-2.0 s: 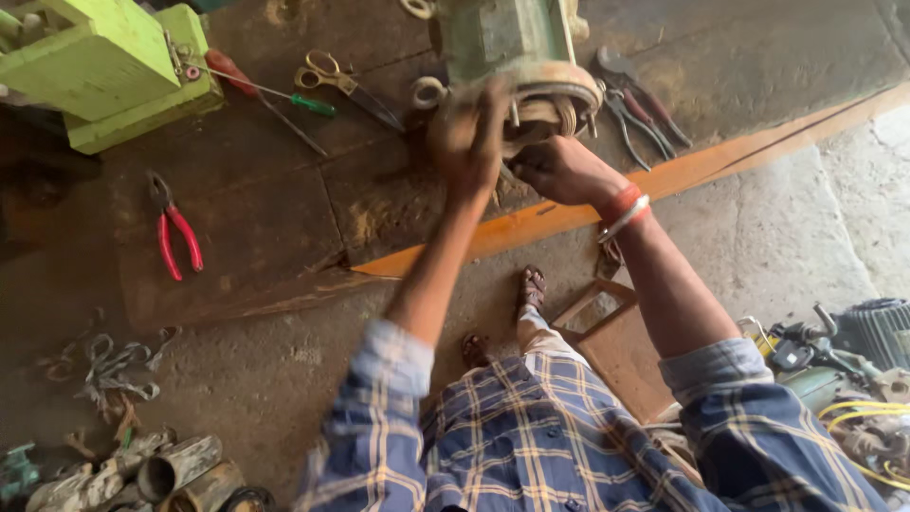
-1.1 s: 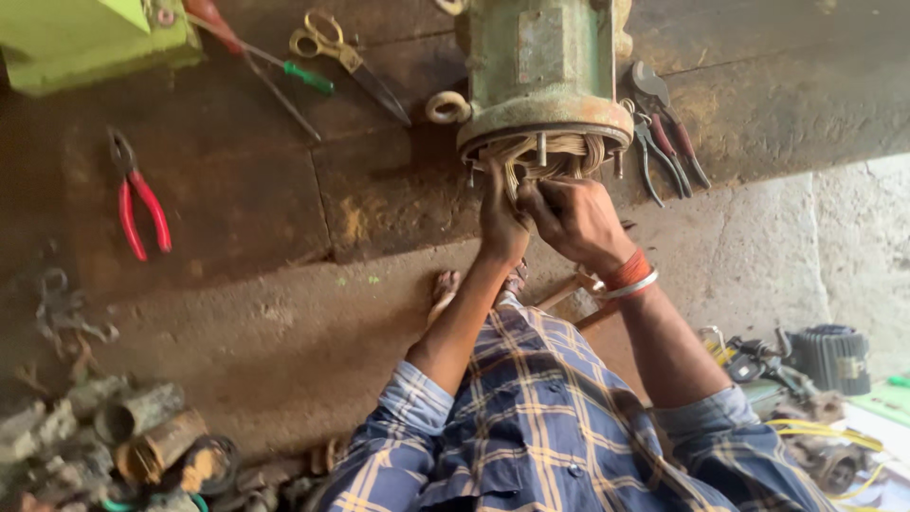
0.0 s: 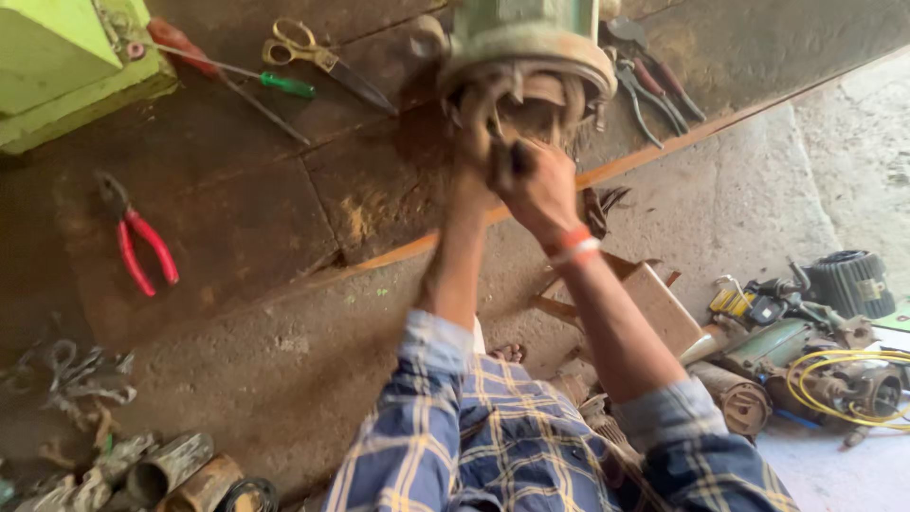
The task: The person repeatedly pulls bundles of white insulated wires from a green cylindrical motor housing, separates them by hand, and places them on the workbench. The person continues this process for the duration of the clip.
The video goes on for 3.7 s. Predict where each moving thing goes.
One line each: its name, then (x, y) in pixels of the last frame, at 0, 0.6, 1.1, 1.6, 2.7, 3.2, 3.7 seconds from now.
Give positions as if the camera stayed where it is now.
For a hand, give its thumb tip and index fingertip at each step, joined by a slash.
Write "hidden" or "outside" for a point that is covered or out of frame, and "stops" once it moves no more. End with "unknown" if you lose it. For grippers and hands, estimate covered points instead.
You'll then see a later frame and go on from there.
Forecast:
green cylindrical motor housing: (526, 40) (555, 14) hidden hidden hidden hidden (530, 50)
thick looped bundle of white wires: hidden (503, 103) (494, 102) (482, 329) (491, 108) (489, 95) (507, 317)
left hand: (483, 76)/(500, 71) (493, 71)/(475, 78) unknown
right hand: (496, 138)/(506, 161) (501, 106)/(506, 134) (504, 99)/(506, 132) (450, 336)/(443, 364) (498, 105)/(500, 93) (500, 83)/(508, 86) (476, 364)/(475, 362)

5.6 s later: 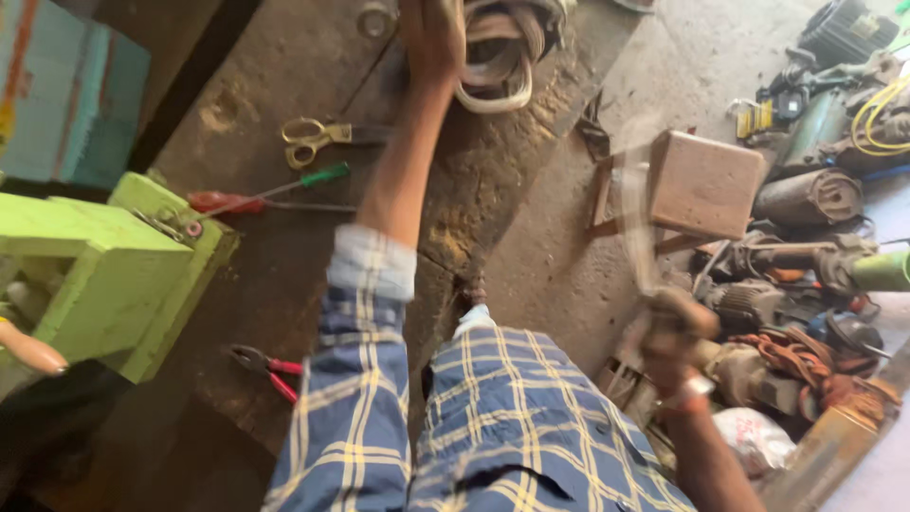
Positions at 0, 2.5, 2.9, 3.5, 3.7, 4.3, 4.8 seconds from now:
green cylindrical motor housing: (491, 21) hidden (488, 42) stops
thick looped bundle of white wires: (637, 228) (495, 193) (621, 257) (720, 358) (673, 337) (694, 317) (685, 310)
right hand: (651, 291)/(640, 302) (491, 292)/(507, 302) (678, 352)/(648, 376) (703, 383)/(691, 368) (663, 352)/(674, 330) (730, 332)/(701, 340) (733, 368)/(692, 386)

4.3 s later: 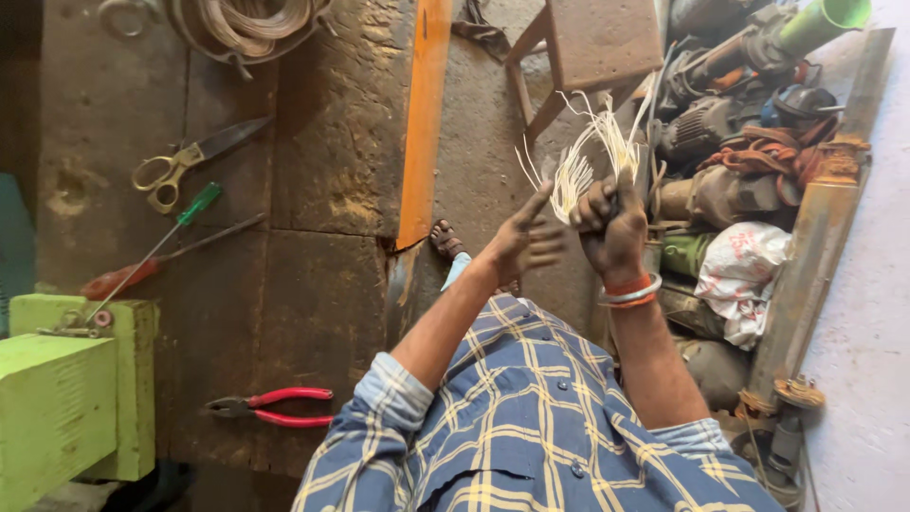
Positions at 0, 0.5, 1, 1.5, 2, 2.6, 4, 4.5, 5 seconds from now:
green cylindrical motor housing: (249, 17) (249, 17) (249, 17) (249, 17) (249, 17) (249, 17) (249, 17) (249, 17) outside
thick looped bundle of white wires: (597, 178) (595, 175) (600, 144) (614, 164) (550, 138) (468, 143) (160, 183) stops
left hand: (548, 194)/(552, 216) (583, 176)/(574, 211) (638, 192)/(667, 149) (602, 139)/(579, 150) (534, 114)/(535, 115) (434, 125)/(407, 142) (205, 311)/(143, 293) (279, 25)/(278, 17) (303, 38)/(297, 37)
right hand: (639, 174)/(615, 198) (673, 210)/(642, 246) (675, 193)/(654, 222) (681, 198)/(671, 203) (672, 142)/(671, 140) (598, 59)/(555, 91) outside outside (304, 12)/(300, 6)

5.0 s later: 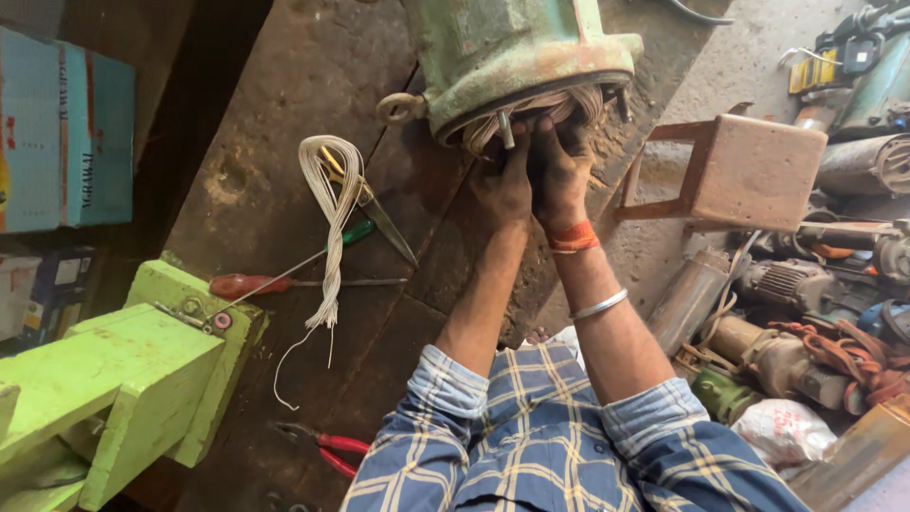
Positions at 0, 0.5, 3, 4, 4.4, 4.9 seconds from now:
green cylindrical motor housing: (519, 54) (515, 72) hidden (492, 18) (495, 21) outside
right hand: (545, 123)/(540, 110) (543, 127)/(534, 115) (542, 219)/(537, 209) (497, 177)/(512, 115) (501, 175)/(505, 122) (519, 171)/(524, 131)

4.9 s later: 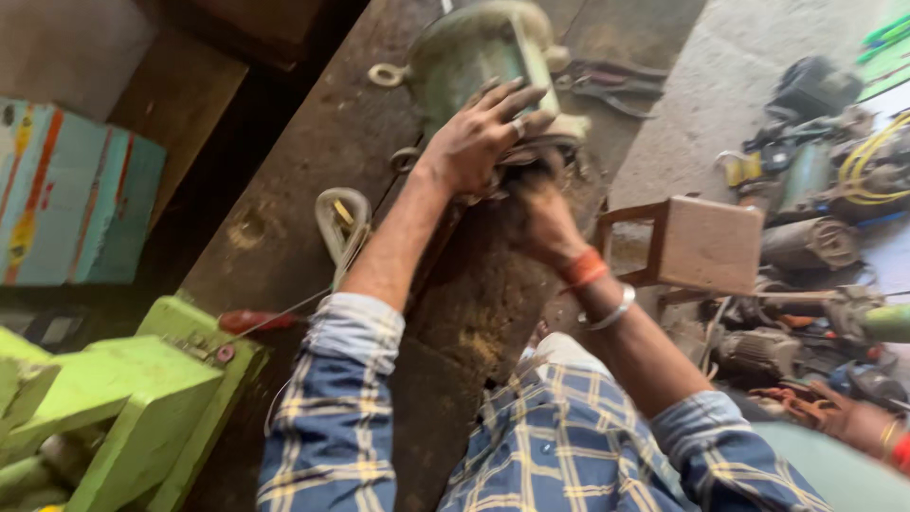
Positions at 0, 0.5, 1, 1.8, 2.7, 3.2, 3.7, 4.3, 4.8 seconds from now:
green cylindrical motor housing: (486, 82) (481, 114) (485, 122) (497, 122) (507, 140) (511, 132) (510, 137) (515, 134) (510, 115)
thin bundle of white wire strands: hidden hidden hidden hidden (679, 363) (546, 237) (512, 230) (509, 222) (515, 221)
left hand: (501, 170)/(553, 108) (521, 179)/(541, 117) (516, 178)/(539, 121) (499, 205)/(544, 106) (498, 172)/(506, 135) (488, 178)/(529, 102) (503, 178)/(516, 117) (504, 172)/(517, 108) (511, 185)/(548, 102)
right hand: (503, 209)/(504, 177) (539, 200)/(522, 191) (520, 201)/(508, 196) (526, 192)/(513, 177) (675, 342)/(661, 350) (526, 187)/(524, 202) (518, 178)/(510, 174) (520, 182)/(510, 174) (531, 172)/(525, 176)

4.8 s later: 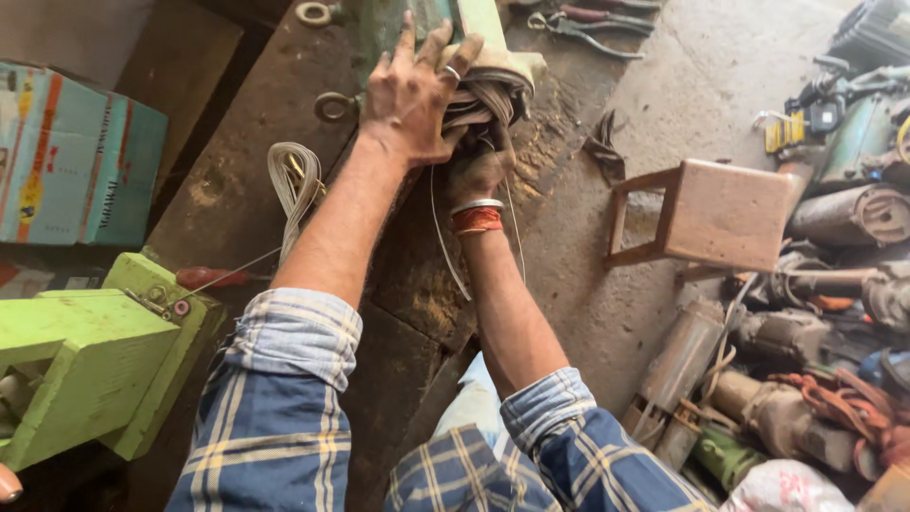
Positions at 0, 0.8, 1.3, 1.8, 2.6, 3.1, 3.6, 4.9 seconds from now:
green cylindrical motor housing: (441, 50) hidden hidden (467, 73) (470, 47) (493, 87) hidden (480, 41)
thin bundle of white wire strands: (476, 178) (497, 193) (496, 191) (487, 189) (519, 215) (520, 196) (648, 389) (525, 193)
right hand: (496, 123)/(486, 126) (510, 129)/(502, 166) (507, 139)/(501, 165) (509, 141)/(496, 171) (528, 155)/(521, 186) (536, 149)/(531, 180) (671, 413)/(648, 429) (491, 134)/(475, 139)

